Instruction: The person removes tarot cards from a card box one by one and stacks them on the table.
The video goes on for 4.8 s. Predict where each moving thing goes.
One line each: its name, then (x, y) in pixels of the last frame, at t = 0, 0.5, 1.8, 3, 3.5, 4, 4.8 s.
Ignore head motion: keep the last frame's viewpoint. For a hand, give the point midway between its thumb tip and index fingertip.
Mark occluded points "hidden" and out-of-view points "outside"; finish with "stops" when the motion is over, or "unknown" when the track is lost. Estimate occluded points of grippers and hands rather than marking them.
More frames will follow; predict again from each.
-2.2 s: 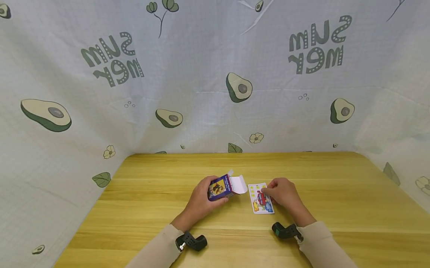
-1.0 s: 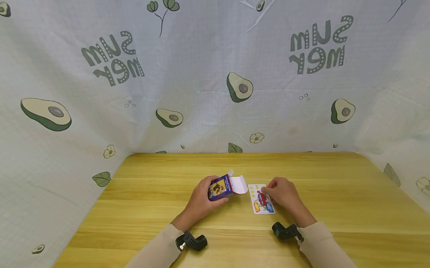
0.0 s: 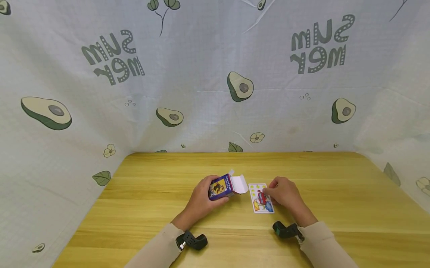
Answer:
right hand: (276, 192) (274, 184) (246, 186) (245, 190) (245, 191) (248, 189) (254, 186)

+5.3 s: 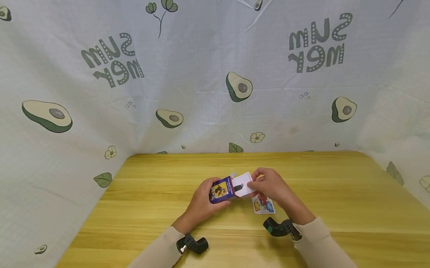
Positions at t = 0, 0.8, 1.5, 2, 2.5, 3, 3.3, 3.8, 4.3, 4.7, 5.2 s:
tarot card with black cloaked figure: (242, 185) (247, 181) (257, 172) (263, 166) (271, 166) (273, 172) (274, 174) (273, 175) (269, 178) (269, 183) (265, 191)
right hand: (258, 184) (268, 178) (280, 169) (283, 168) (289, 164) (293, 163) (291, 165) (288, 168) (284, 173) (284, 179) (279, 187)

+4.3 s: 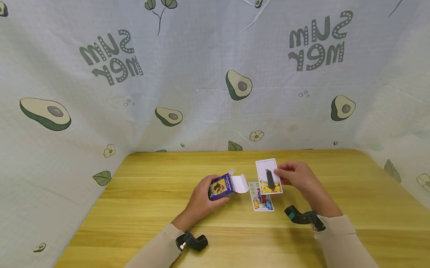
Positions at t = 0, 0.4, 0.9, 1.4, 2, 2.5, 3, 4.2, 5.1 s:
tarot card with black cloaked figure: (269, 176) (268, 181) (264, 189) (262, 192) (261, 194) stops
right hand: (284, 172) (283, 178) (279, 185) (277, 188) stops

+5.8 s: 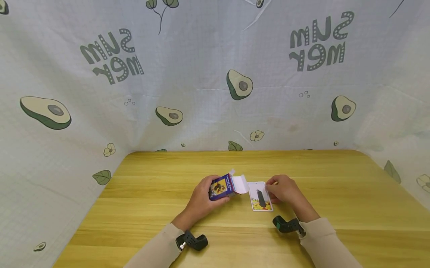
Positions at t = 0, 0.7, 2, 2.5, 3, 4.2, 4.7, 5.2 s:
right hand: (275, 189) (271, 181) (252, 178) (247, 182) (245, 185) (245, 188) (248, 186) (253, 183)

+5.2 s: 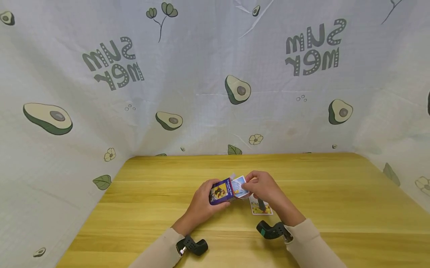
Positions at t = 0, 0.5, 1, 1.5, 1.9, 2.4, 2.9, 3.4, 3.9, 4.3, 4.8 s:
tarot card with blue sky and green figure: (239, 187) (242, 185) (246, 182) (249, 181) (252, 178) (256, 173) (261, 173) (265, 175) (266, 179) (264, 182) (261, 190)
right hand: (252, 185) (258, 181) (262, 178) (270, 175) (273, 170) (276, 169) (278, 167) (280, 168) (279, 173) (277, 178) (275, 186)

